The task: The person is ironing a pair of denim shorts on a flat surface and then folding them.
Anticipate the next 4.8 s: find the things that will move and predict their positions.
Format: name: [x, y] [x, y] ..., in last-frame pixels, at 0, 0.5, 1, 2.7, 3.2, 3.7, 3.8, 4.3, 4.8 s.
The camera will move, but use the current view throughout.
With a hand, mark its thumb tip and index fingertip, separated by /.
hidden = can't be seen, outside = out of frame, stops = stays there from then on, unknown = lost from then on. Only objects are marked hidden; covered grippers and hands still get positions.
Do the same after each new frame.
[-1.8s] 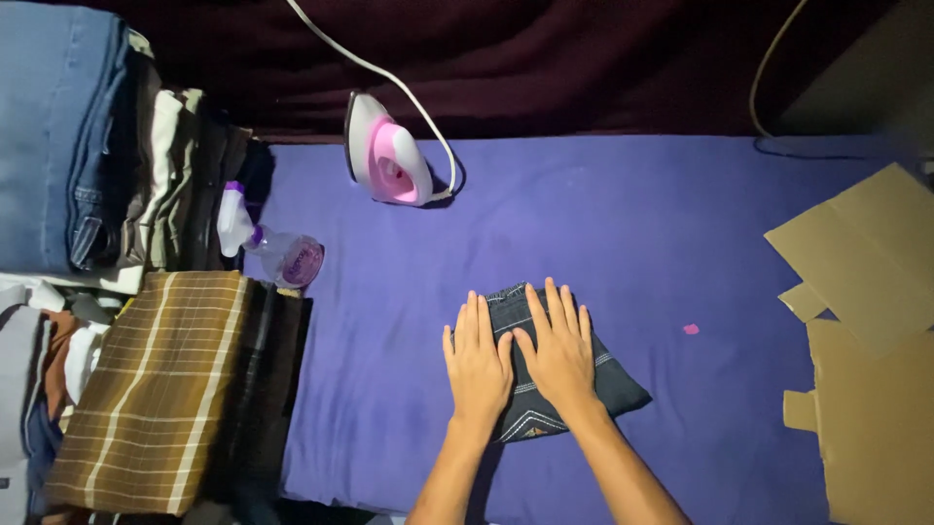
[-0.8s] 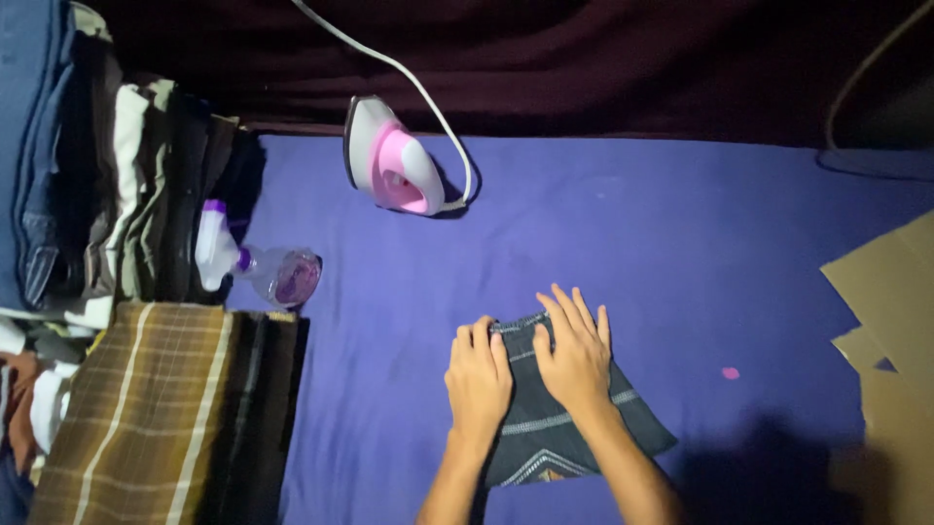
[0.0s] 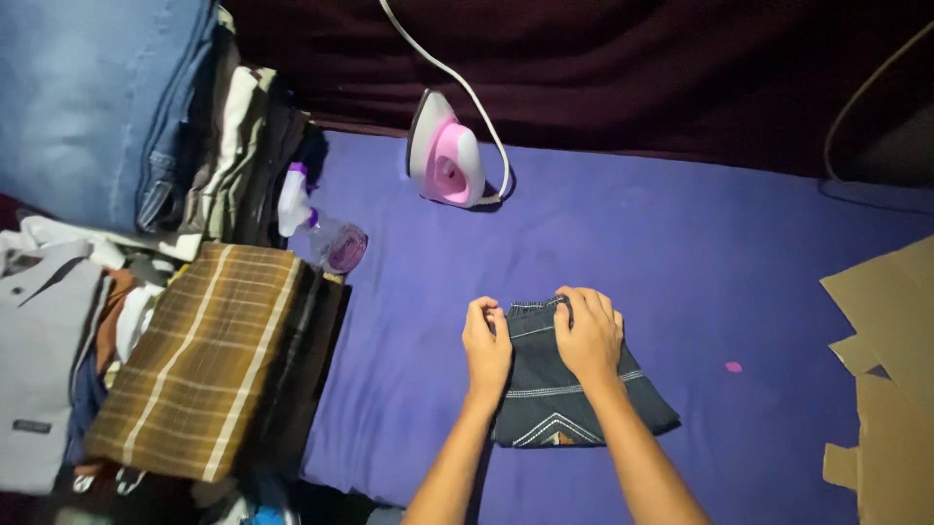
folded dark denim shorts: [560, 379] [569, 420] [564, 511] [522, 309] [545, 248] [578, 159] [578, 123] [486, 218] [193, 82]
left hand: [496, 309]/[493, 303] [497, 344]/[478, 332] [519, 399]/[520, 390] [420, 330]/[452, 300] unknown
right hand: [561, 307]/[562, 292] [575, 327]/[589, 313] [590, 451]/[590, 421] unknown

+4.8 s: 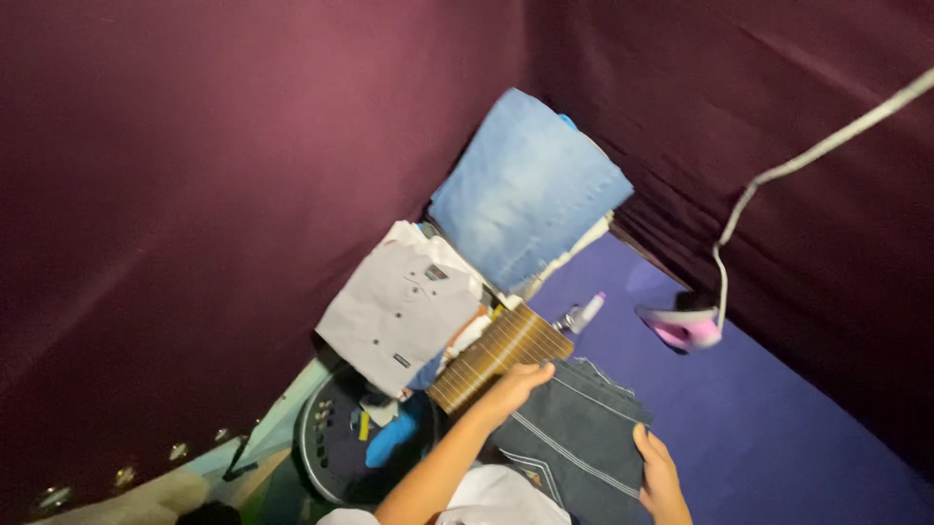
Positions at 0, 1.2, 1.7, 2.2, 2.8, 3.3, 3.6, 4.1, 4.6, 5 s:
folded dark denim shorts: [572, 440] [528, 227] [519, 223] [522, 236] [440, 291] [439, 297] [433, 302] [416, 304] [406, 294] [408, 297]
left hand: [552, 368]/[553, 374] [549, 194]/[552, 162] [534, 182]/[535, 157] [501, 196]/[486, 178] [422, 254]/[405, 236] [428, 269]/[390, 249] [390, 298]/[380, 307] [384, 301]/[358, 298] [443, 287]/[423, 264] [446, 292]/[429, 268]
right hand: [641, 429]/[619, 424] [559, 246]/[558, 240] [548, 239]/[546, 234] [559, 243]/[555, 234] [482, 292]/[479, 283] [469, 310]/[478, 301] [470, 310]/[483, 302] [455, 321]/[455, 319] [488, 345]/[487, 343] [505, 363]/[500, 359]

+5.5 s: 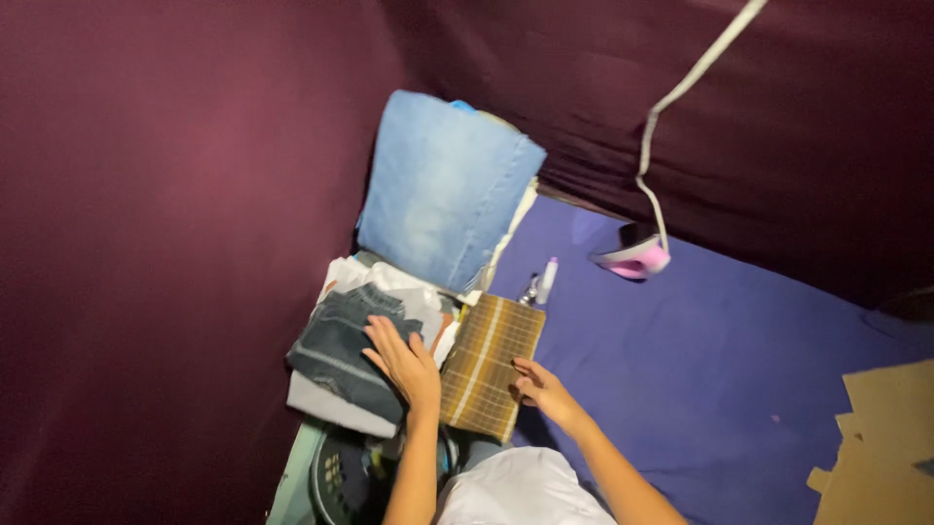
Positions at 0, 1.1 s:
left hand: [418, 333]/[388, 316] outside/[718, 513]
right hand: [521, 379]/[518, 361] [757, 506]/[741, 493]

